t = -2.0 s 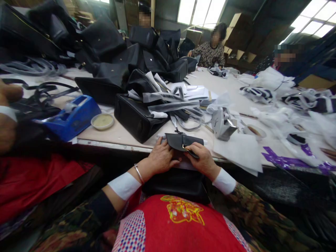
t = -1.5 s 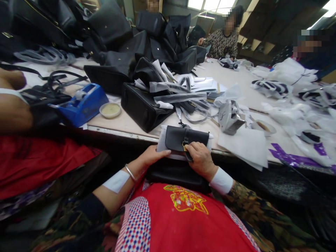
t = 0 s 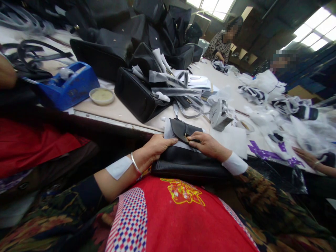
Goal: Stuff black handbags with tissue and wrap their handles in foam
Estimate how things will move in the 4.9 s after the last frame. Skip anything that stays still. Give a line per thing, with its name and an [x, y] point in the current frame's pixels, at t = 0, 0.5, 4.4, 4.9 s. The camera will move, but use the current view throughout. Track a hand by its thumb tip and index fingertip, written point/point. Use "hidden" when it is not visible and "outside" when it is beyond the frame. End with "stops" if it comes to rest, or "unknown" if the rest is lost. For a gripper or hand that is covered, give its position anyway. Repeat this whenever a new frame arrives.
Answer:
black handbag with foam-wrapped straps: [186, 150] [183, 150] [214, 77] [214, 77]
left hand: [179, 141]/[177, 140] [180, 143]/[177, 143] [183, 54]/[184, 56] [135, 68]/[151, 74]
right hand: [189, 143]/[185, 143] [192, 153]/[185, 145] unknown

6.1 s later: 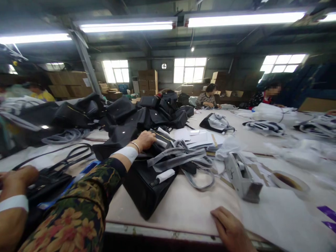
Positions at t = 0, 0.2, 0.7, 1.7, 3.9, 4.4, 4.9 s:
black handbag with gold zipper: [160, 142] [158, 140] [155, 115] [234, 223] hidden outside outside
white foam sheet: [286, 220] [286, 220] [286, 220] [286, 220] [286, 220] [267, 208] [260, 205]
left hand: [152, 142]/[154, 143] [148, 132]/[151, 131] [140, 110]/[136, 108] outside unknown
right hand: [214, 218]/[207, 215] [183, 229]/[178, 200] [148, 198]/[159, 170] [280, 233]/[249, 215] unknown

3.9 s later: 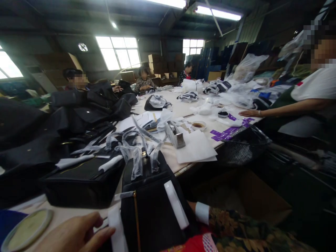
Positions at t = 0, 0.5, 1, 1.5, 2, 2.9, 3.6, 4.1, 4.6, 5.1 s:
black handbag with gold zipper: hidden [175, 190] [175, 190] [175, 190] [175, 190] [175, 190] [175, 190] [175, 190] [154, 228] [160, 231]
white foam sheet: [195, 147] [195, 148] [193, 148] [193, 148] [198, 147] [198, 170] [180, 170] [137, 161] [152, 157] [154, 191]

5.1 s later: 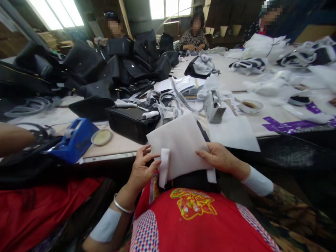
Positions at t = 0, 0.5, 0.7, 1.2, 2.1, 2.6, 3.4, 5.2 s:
black handbag with gold zipper: [186, 172] [187, 166] [185, 165] [184, 160] stops
white foam sheet: [180, 147] [180, 147] [178, 147] [183, 155] [179, 152] [183, 155] [185, 156] [175, 161]
left hand: [158, 159]/[159, 156] [165, 155]/[160, 151] [162, 155]/[157, 153] [167, 156]/[165, 154] [166, 168]/[166, 174] [165, 173]/[162, 179] [164, 176]/[161, 173] [167, 112]/[168, 117]
right hand: [196, 152]/[197, 155] [206, 158]/[206, 149] [203, 160]/[204, 148] [221, 172]/[216, 164] [208, 158]/[208, 154] [208, 165]/[214, 170] [206, 168]/[214, 174] [168, 111]/[172, 113]

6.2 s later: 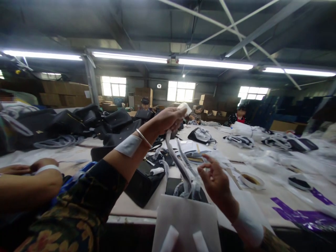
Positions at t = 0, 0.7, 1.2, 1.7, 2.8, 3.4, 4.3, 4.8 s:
long black strap in foam sleeve: [176, 143] [199, 123] [225, 131] [216, 135] [226, 159] [225, 186] [233, 139] [202, 154]
left hand: [189, 107]/[188, 120] [183, 124]/[178, 115] [189, 190]/[185, 185] [185, 178]/[184, 179] [179, 161]/[180, 164] [180, 163]/[181, 165] [186, 172]/[186, 174] [211, 174]/[213, 182]
right hand: [199, 168]/[204, 155] [235, 162]/[225, 163] [238, 162]/[241, 164] [228, 173]/[224, 173] [298, 226]/[266, 219] [235, 196]/[233, 194] [245, 147]/[246, 149] [202, 137]/[203, 143]

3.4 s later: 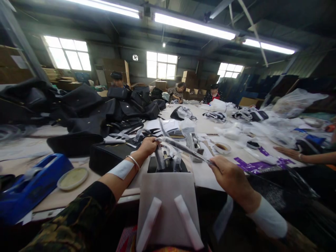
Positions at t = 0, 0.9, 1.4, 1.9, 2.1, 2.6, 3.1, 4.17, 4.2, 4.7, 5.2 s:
long black strap in foam sleeve: [202, 157] [212, 112] [181, 130] [174, 136] [174, 133] [171, 132] [169, 135] [164, 148] [164, 148] [167, 157] [168, 163]
left hand: [161, 142]/[162, 144] [167, 150]/[167, 152] [190, 150]/[191, 157] [177, 158]/[178, 165] [177, 154]/[179, 159] [179, 151]/[180, 157] [178, 150]/[177, 158] [162, 132]/[165, 138] [162, 133]/[166, 139] [162, 110]/[162, 116] [161, 109]/[161, 108]
right hand: [209, 164]/[208, 163] [224, 118]/[225, 120] [181, 113]/[183, 119] [173, 123]/[173, 124] [169, 127]/[170, 128] [170, 130]/[168, 135] [170, 135]/[176, 141] [163, 176]/[164, 188] [163, 175]/[165, 188] [173, 200]/[173, 215] outside

